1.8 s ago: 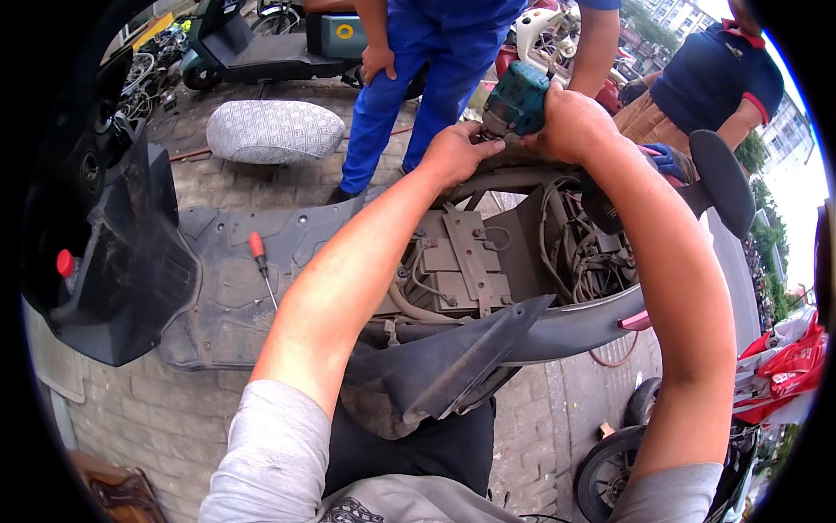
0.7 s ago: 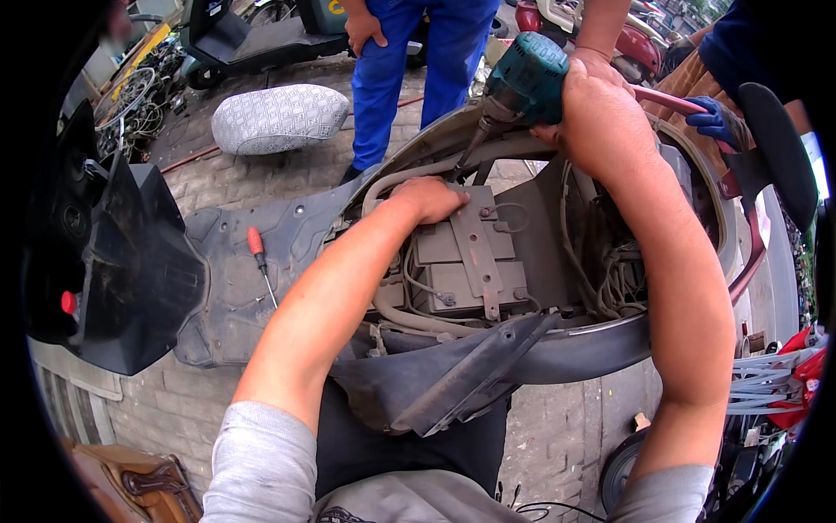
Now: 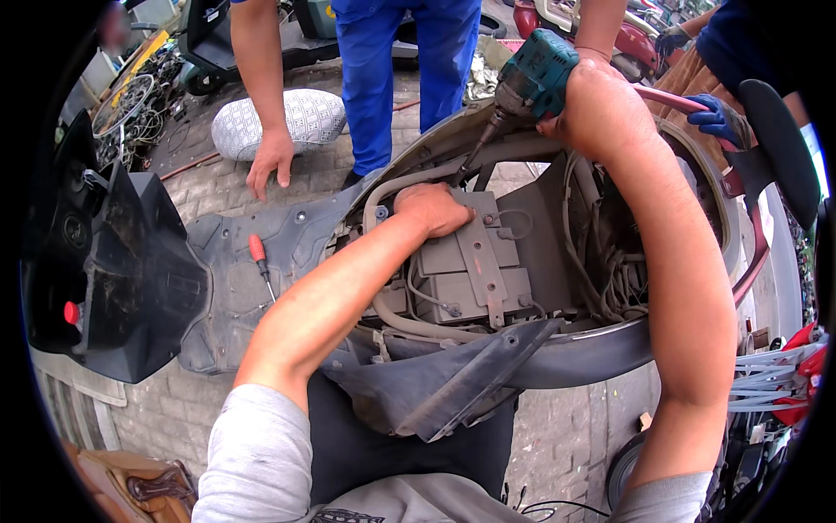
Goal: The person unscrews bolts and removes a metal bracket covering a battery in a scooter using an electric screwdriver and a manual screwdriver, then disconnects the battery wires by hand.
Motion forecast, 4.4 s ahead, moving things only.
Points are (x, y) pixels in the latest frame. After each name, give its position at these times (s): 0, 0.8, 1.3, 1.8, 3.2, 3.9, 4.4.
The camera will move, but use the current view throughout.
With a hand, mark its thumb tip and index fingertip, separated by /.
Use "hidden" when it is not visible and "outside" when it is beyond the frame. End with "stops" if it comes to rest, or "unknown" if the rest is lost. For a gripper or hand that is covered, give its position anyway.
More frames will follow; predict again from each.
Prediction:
teal cordless electric screwdriver: (537, 76) (506, 53) (502, 53) (508, 61) (542, 84) (509, 83) (506, 81)
left hand: (474, 214)/(441, 201) (476, 217)/(443, 201) (475, 215)/(445, 198) (459, 195)/(443, 185) (457, 195)/(449, 187) (448, 194)/(448, 188) (448, 186)/(445, 185)
right hand: (554, 124)/(585, 90) (551, 96)/(567, 68) (539, 97)/(557, 60) (549, 112)/(568, 68) (551, 136)/(592, 85) (561, 129)/(561, 89) (557, 130)/(559, 84)

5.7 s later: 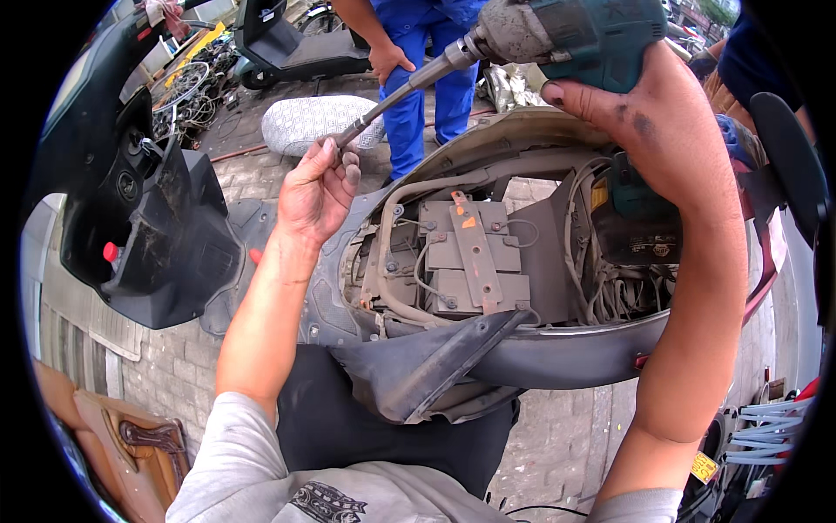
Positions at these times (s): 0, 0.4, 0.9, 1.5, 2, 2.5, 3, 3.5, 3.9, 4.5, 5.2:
teal cordless electric screwdriver: (588, 37) (557, 17) (544, 33) (620, 108) (622, 217) (617, 217) (653, 311) (680, 347) (689, 339) (685, 334) (683, 321)
small metal bolt: (334, 148) (240, 164) (265, 281) hidden hidden hidden hidden hidden hidden hidden hidden
left hand: (320, 144)/(338, 139) (223, 174)/(232, 160) (273, 277)/(269, 276) (460, 253)/(470, 245) (507, 326)/(508, 315) (505, 321)/(509, 311) (500, 331)/(514, 325) (489, 325)/(505, 322) (491, 325)/(510, 321) (495, 328)/(512, 321) (501, 332)/(516, 320)
right hand: (556, 95)/(604, 56) (490, 85)/(543, 66) (497, 109)/(553, 77) (623, 189)/(651, 130) (626, 240)/(652, 177) (613, 256)/(635, 186) (636, 374)/(676, 303) (640, 407)/(673, 350) (656, 397)/(694, 339) (657, 382)/(691, 337) (666, 379)/(700, 336)

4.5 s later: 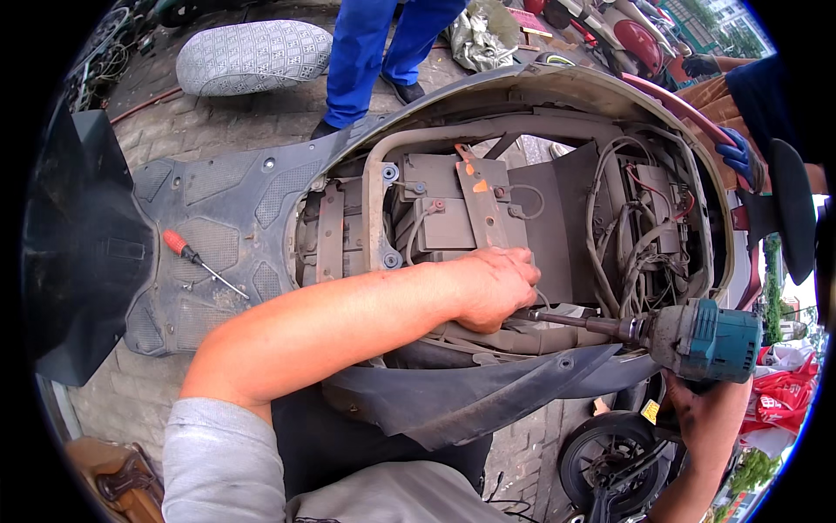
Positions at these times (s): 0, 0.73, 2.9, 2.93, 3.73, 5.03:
teal cordless electric screwdriver: (705, 340) (699, 325) (702, 325) (702, 316) (719, 265) (635, 474)
left hand: (495, 314)/(511, 303) (500, 317)/(514, 302) (495, 285)/(510, 270) (493, 283)/(508, 268) (500, 277)/(510, 263) (169, 444)/(166, 406)
right hand: (677, 379)/(711, 345) (679, 372)/(713, 341) (662, 370)/(711, 321) (662, 365)/(710, 315) (686, 334)/(730, 283) (574, 513)/(594, 430)

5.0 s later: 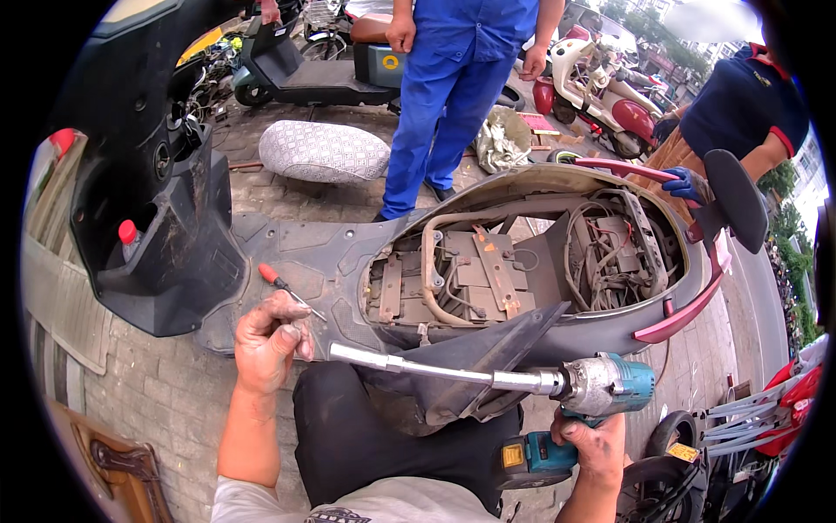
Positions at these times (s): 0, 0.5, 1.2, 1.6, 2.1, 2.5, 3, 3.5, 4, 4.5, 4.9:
teal cordless electric screwdriver: (607, 386) (554, 287) (355, 269) (338, 270) (322, 300) stops
metal bracket with orange marks: (496, 272) (496, 272) (496, 272) (496, 272) (496, 272) (502, 275) (504, 274) (472, 233) (354, 249) (275, 265) (277, 278)
small metal bolt: (298, 327) (268, 307) hidden hidden hidden hidden hidden hidden hidden hidden hidden
left hand: (295, 330)/(304, 310) (276, 300)/(276, 299) (319, 323)/(311, 295) (312, 319)/(305, 298) (294, 337)/(286, 323) (300, 321)/(291, 305) (392, 327)/(396, 323) (413, 302)/(414, 291) (321, 245)/(335, 243) (250, 275)/(263, 266) (330, 260)/(343, 262)
right hand: (569, 428)/(579, 382) (517, 315)/(507, 318) (323, 268)/(326, 273) (314, 269)/(313, 276) (358, 278)/(370, 251) (494, 287)/(520, 283) (493, 285)/(504, 274) (491, 257)/(489, 245) (470, 245)/(482, 230) (498, 256)/(501, 250) (493, 249)/(499, 246)

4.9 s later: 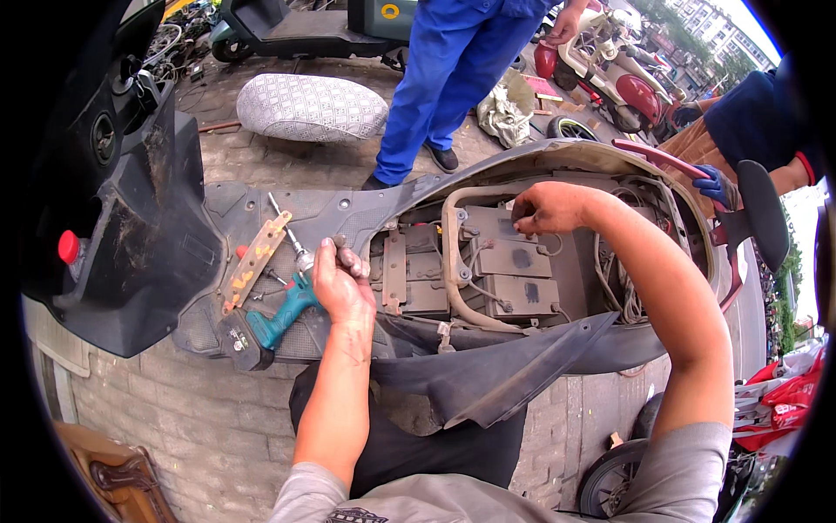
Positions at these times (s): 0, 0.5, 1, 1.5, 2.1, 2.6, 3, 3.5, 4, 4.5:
left hand: (324, 241)/(339, 243) (389, 247)/(390, 257) (399, 249)/(398, 258) (404, 252)/(401, 263) (409, 251)/(405, 260) (404, 250)/(402, 259) (402, 250)/(399, 260) (405, 249)/(403, 257) (399, 244)/(399, 254) (344, 247)/(328, 242)
right hand: (519, 230)/(522, 226) (498, 254)/(498, 238) (496, 252)/(494, 238) (491, 258)/(489, 241) (486, 249)/(491, 237) (490, 249)/(486, 237) (492, 255)/(486, 237) (544, 239)/(549, 230) (544, 223)/(541, 218) (534, 224)/(536, 216)

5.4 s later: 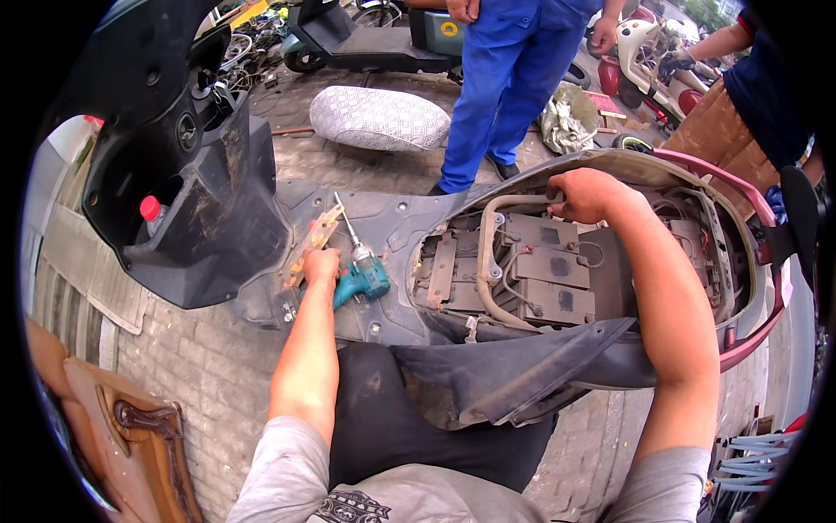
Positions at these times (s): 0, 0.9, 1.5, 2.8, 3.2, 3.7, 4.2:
red-handled manual screwdriver: hidden (285, 207) (491, 174) (517, 162) (515, 168) (577, 133) (553, 171)
left hand: (334, 253)/(320, 249) (307, 228)/(309, 230) (482, 238)/(477, 214) (469, 280)/(442, 251) stops
right hand: (553, 213)/(559, 197) (552, 211)/(557, 195) (481, 213)/(478, 166) (502, 187)/(511, 164) (505, 191)/(519, 169) (569, 131)/(568, 132) (554, 139)/(549, 178)

